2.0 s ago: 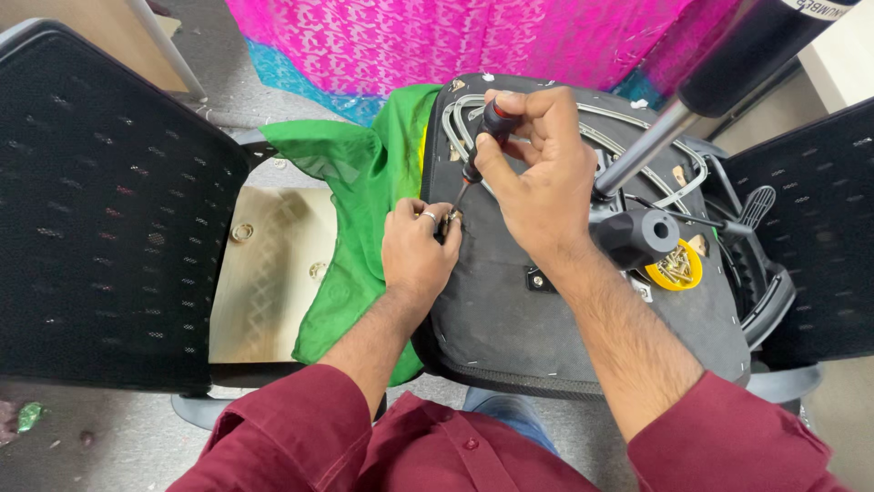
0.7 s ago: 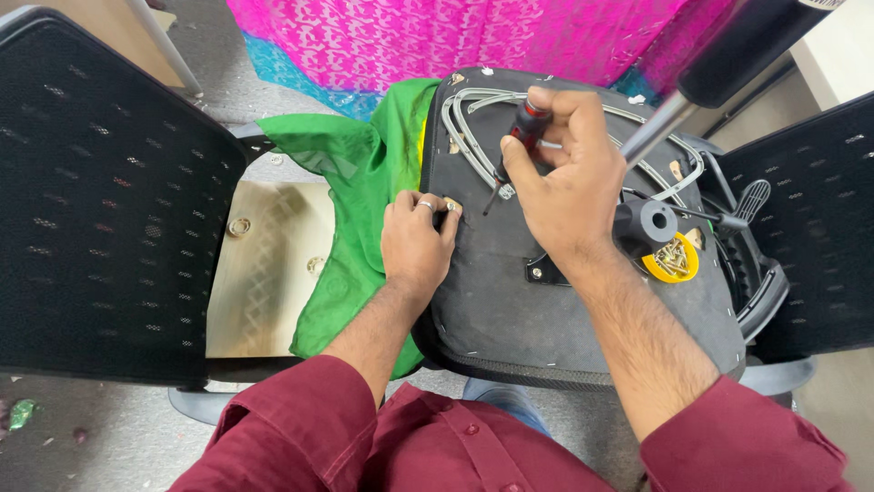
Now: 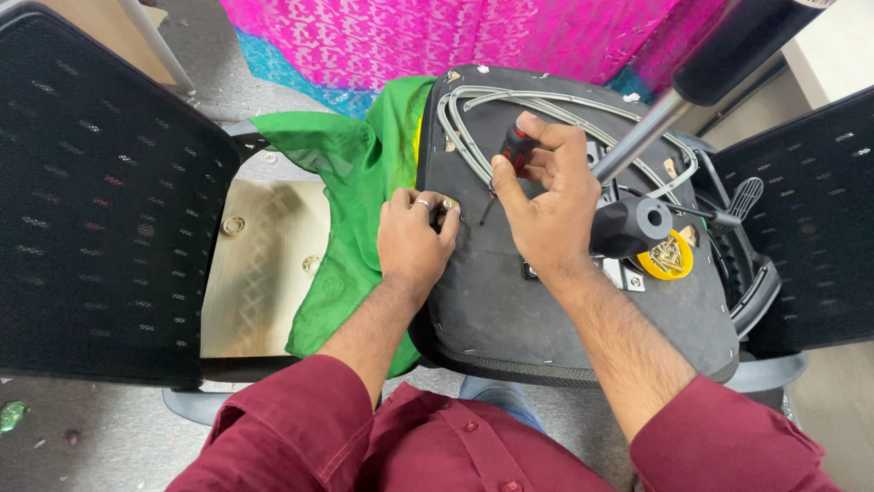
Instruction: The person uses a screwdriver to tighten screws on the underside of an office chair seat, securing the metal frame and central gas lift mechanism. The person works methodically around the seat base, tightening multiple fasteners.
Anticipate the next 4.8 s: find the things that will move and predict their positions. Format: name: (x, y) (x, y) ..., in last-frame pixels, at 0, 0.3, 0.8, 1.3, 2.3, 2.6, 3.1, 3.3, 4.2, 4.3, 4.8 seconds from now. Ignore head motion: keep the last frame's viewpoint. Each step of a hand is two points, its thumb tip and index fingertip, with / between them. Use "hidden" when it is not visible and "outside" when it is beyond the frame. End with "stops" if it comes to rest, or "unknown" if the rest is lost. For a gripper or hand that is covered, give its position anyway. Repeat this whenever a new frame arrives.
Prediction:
red and black screwdriver: (509, 159) (506, 161) (494, 162) (493, 162) (491, 166) (520, 169) (558, 241) (584, 257) (684, 320) (663, 317) (585, 257)
small metal screw: (449, 204) (448, 202) (448, 203) (445, 201) (443, 197) (448, 196) (517, 217) (553, 232) hidden hidden hidden
left hand: (452, 212)/(442, 206) (451, 210)/(441, 205) (451, 214)/(445, 203) (453, 207)/(438, 206) (450, 205)/(441, 200) (449, 206)/(444, 194) (493, 236)/(511, 218) (527, 249)/(546, 235) (536, 273)/(538, 269) (529, 276)/(531, 270) (521, 288)/(520, 275)
right hand: (499, 162)/(527, 125) (495, 167)/(524, 130) (483, 170)/(505, 135) (480, 170)/(503, 135) (475, 177)/(503, 140) (507, 172)/(550, 131) (518, 225)/(531, 210) (548, 244)/(560, 236) (675, 232)/(673, 237) (667, 228)/(659, 228) (602, 211)/(610, 190)

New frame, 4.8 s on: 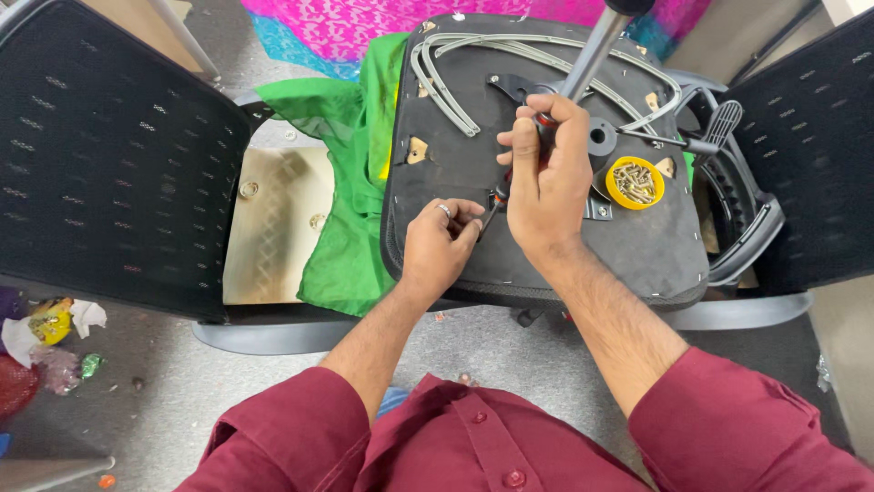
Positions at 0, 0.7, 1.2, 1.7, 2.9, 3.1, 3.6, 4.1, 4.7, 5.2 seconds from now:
red and black screwdriver: (512, 175) (452, 147) (459, 116) (462, 112) (447, 42) (439, 43) (452, 14) (425, 3) (406, 8) (404, 3)
curved grey metal strips: (530, 45) (530, 45) (530, 45) (530, 45) (521, 24) stops
left hand: (476, 224)/(475, 212) (421, 223)/(428, 204) (429, 211)/(431, 201) (433, 166)/(407, 103) (424, 139)/(416, 111) (432, 137)/(413, 113) (428, 146)/(409, 99) (428, 144)/(409, 85) (426, 141)/(408, 92) (421, 139)/(405, 94)
right hand: (523, 124)/(531, 103) (437, 137)/(450, 106) (445, 122)/(448, 84) (450, 124)/(465, 108) (420, 36)/outside (424, 64)/outside (437, 16)/outside (407, 6)/outside outside outside

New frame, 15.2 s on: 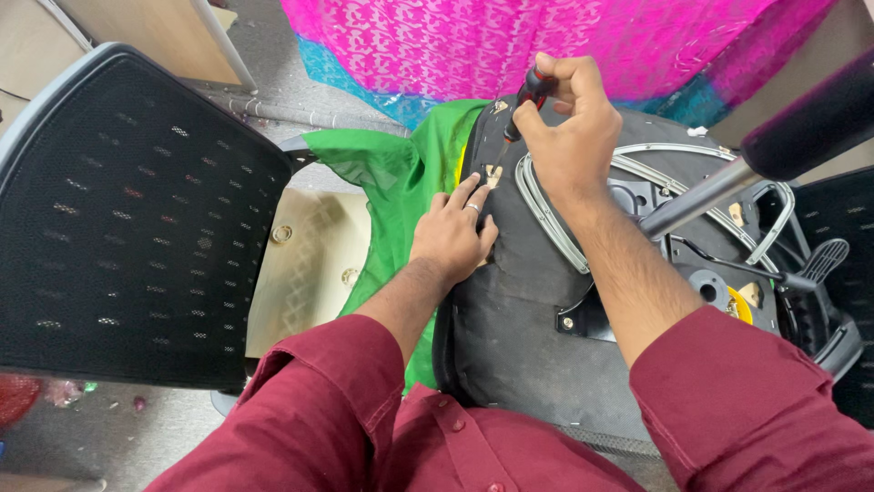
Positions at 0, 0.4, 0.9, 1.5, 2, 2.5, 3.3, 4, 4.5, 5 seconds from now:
right hand: (519, 99)/(544, 65) (524, 98)/(547, 66) (524, 105)/(546, 77) (509, 112)/(552, 78) (519, 109)/(552, 79) (528, 109)/(558, 83) (528, 109)/(560, 79) (527, 100)/(554, 73) (540, 95)/(573, 64) (532, 96)/(563, 67)

